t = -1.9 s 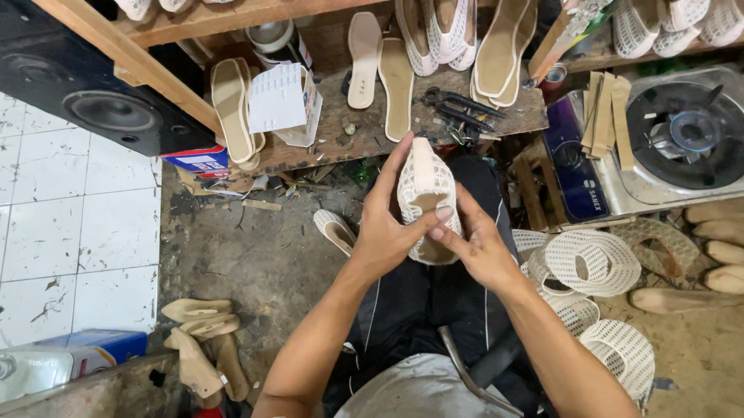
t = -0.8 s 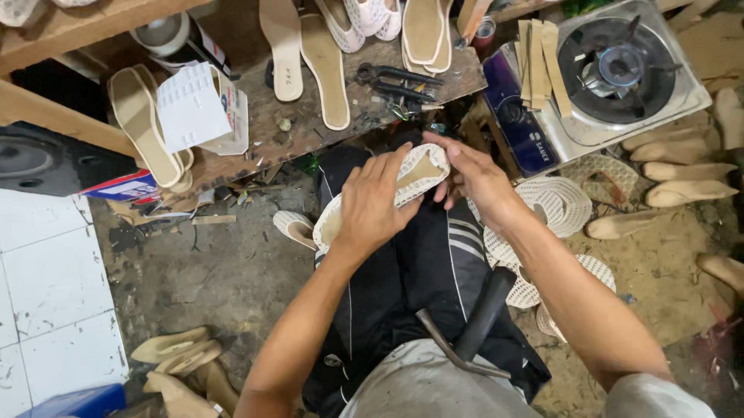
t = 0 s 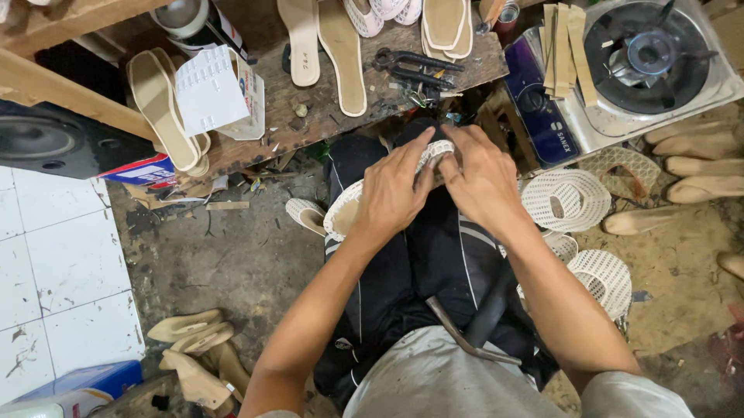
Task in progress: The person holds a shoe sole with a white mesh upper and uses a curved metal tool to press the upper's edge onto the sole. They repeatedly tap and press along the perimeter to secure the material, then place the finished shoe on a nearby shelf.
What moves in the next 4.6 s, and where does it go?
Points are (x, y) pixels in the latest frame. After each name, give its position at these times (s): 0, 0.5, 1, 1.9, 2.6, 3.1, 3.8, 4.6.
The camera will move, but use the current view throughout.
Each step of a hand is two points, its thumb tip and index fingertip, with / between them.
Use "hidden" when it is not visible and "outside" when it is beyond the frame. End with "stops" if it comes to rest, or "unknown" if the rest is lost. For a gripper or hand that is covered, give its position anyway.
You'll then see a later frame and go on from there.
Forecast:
white mesh shoe on a wooden last: (384, 189) (400, 191) (402, 185) (390, 178) (390, 176) (389, 177) (391, 181) (421, 168)
left hand: (433, 165)/(431, 125) (430, 195)/(421, 144) (428, 190)/(417, 133) (422, 175)/(413, 122) (426, 175)/(411, 122) (423, 172)/(401, 124) (426, 175)/(408, 131) (428, 192)/(430, 137)
right hand: (447, 155)/(449, 125) (447, 161)/(444, 139) (457, 153)/(441, 126) (424, 118)/(410, 134) (417, 127)/(412, 132) (413, 132)/(425, 132) (418, 138)/(425, 142) (456, 185)/(458, 187)

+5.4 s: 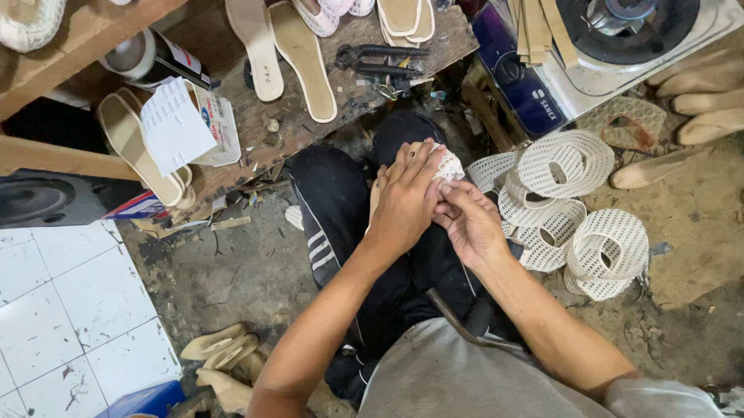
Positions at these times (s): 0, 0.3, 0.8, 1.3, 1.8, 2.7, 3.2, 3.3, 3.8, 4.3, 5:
white mesh shoe on a wooden last: (432, 172) (429, 172) (429, 171) (419, 172) (395, 229) (387, 218) (387, 222) (384, 222) (389, 227) stops
cobbler's hammer with curved metal head and black handle: (477, 318) (477, 318) (477, 318) (477, 318) (490, 334) (461, 189) (541, 212) (469, 177) (519, 209) (457, 185) (524, 178)
left hand: (436, 184)/(440, 147) (434, 185)/(438, 148) (438, 179)/(441, 144) (444, 174)/(446, 142) (426, 211)/(420, 150) (416, 193)/(410, 141) (414, 194)/(406, 144) (415, 196)/(405, 141) (416, 200)/(405, 146) (414, 197)/(402, 144) (418, 195)/(405, 142)
right hand: (452, 189)/(449, 185) (452, 179)/(447, 184) (455, 180)/(452, 182) (456, 229)/(456, 220) (502, 342)/(482, 312) (455, 216)/(455, 205) (481, 220)/(478, 201) (453, 199)/(455, 183) (460, 217)/(464, 210) (454, 219)/(457, 215) (477, 196)/(477, 195)

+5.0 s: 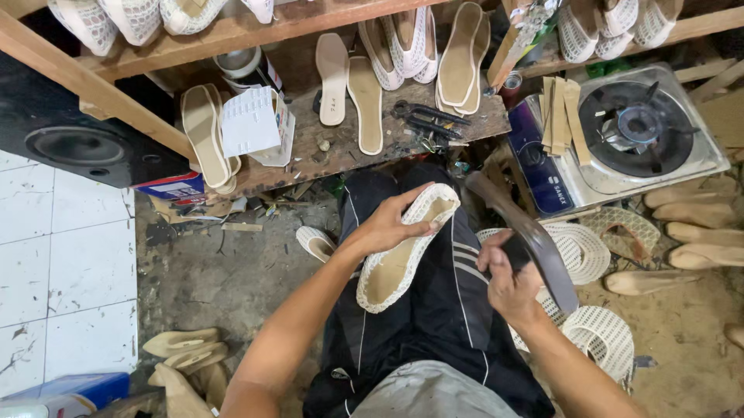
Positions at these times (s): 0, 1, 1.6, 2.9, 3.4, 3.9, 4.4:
white mesh shoe on a wooden last: (405, 248) (415, 221) (405, 248) (374, 216) (374, 204) (380, 214) (380, 223)
cobbler's hammer with curved metal head and black handle: (525, 244) (484, 377) stops
black metal pincers: (428, 120) (428, 120) (428, 120) (428, 120) (428, 120) (417, 107) (447, 216)
left hand: (434, 228)/(433, 184) (423, 231)/(397, 163) (357, 203)/(407, 175) (355, 196)/(371, 182) (356, 186)/(366, 173) (360, 204)/(369, 188) (360, 221)/(371, 201)
right hand: (486, 239)/(484, 240) (423, 245)/(435, 200) (411, 286)/(408, 237) (380, 243)/(383, 193) (377, 241)/(375, 188) (414, 115)/(416, 102) (429, 221)/(443, 226)

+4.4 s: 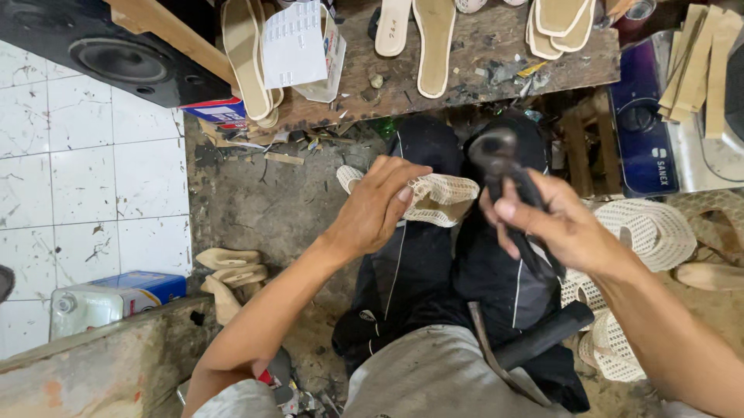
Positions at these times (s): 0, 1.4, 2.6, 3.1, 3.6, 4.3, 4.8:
white mesh shoe on a wooden last: (432, 197) (437, 214) (432, 222) (486, 167) (483, 158) (480, 151) (483, 158)
cobbler's hammer with curved metal head and black handle: (523, 348) (523, 348) (523, 348) (508, 360) (540, 192) (492, 195) (459, 201)
black metal pincers: (514, 195) (431, 233) (402, 300) (414, 311) stops
left hand: (409, 192)/(425, 170) (423, 218)/(431, 200) (410, 218)/(421, 191) (446, 195)/(425, 150) (447, 189)/(421, 147) (444, 189)/(415, 147) (438, 190)/(416, 147)
right hand: (492, 203)/(509, 210) (436, 258)/(450, 243) (422, 350)/(416, 316) (547, 376)/(518, 335) (493, 231)/(498, 212) (452, 211)/(461, 206) (443, 227)/(459, 212)

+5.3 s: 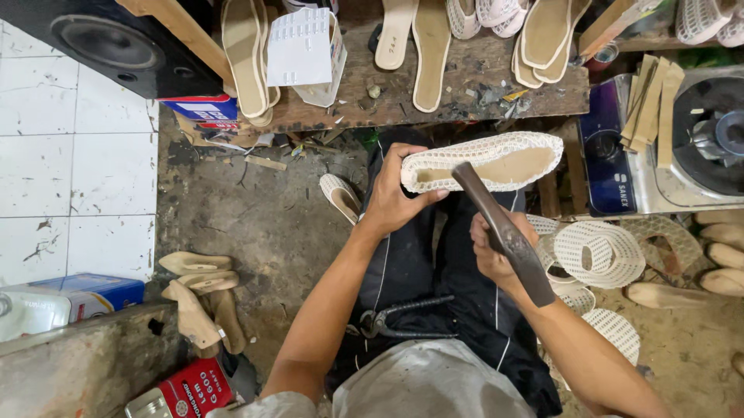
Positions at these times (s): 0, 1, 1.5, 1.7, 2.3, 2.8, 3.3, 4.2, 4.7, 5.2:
white mesh shoe on a wooden last: (481, 163) (484, 167) (495, 182) (492, 189) (473, 165) (466, 160) (469, 159) (454, 155) (474, 155) (468, 154)
cobbler's hammer with curved metal head and black handle: (506, 236) (473, 225) (487, 341) (487, 341) (487, 341) (487, 341) (487, 341) (480, 349) (481, 187) (543, 197)
tan cardboard strip: (667, 115) (667, 115) (667, 115) (670, 110) outside outside (629, 92) (457, 158) (484, 159) (464, 158)
left hand: (444, 194)/(420, 152) (437, 197)/(426, 153) (449, 183)/(451, 161) (441, 192)/(448, 169) (432, 180)/(427, 145) (418, 155)/(410, 133) (407, 144)/(410, 129) (405, 146)/(396, 129) (421, 146)/(415, 131) (419, 143)/(411, 128)
right hand: (469, 220)/(481, 216) (473, 247)/(486, 246) (614, 220)/(609, 219) (688, 135)/(686, 129) outside outside (661, 124)/(669, 100) (511, 332)/(487, 298) (475, 197)/(479, 194) (511, 199)/(518, 191)

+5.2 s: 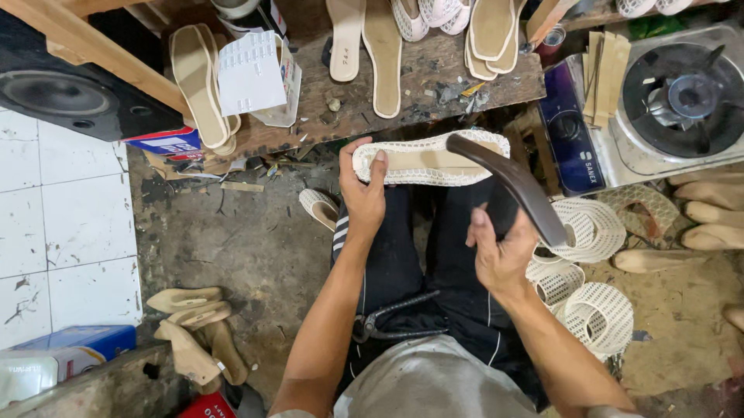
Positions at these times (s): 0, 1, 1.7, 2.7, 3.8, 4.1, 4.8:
white mesh shoe on a wooden last: (431, 159) (431, 160) (433, 163) (450, 190) (438, 221) (462, 184) (463, 155)
cobbler's hammer with curved metal head and black handle: (509, 193) (454, 191) (409, 203) (613, 357) stops
left hand: (381, 154)/(371, 141) (351, 160)/(367, 146) (348, 156)/(367, 142) (389, 187)/(423, 148) (415, 225)/(400, 189) (450, 233)/(446, 203) (437, 207)/(456, 184)
right hand: (476, 201)/(482, 191) (447, 213)/(456, 200) (407, 216)/(415, 209) (456, 223)/(477, 154) (455, 274)/(458, 238) (464, 259)/(495, 217) (458, 257)/(508, 194)

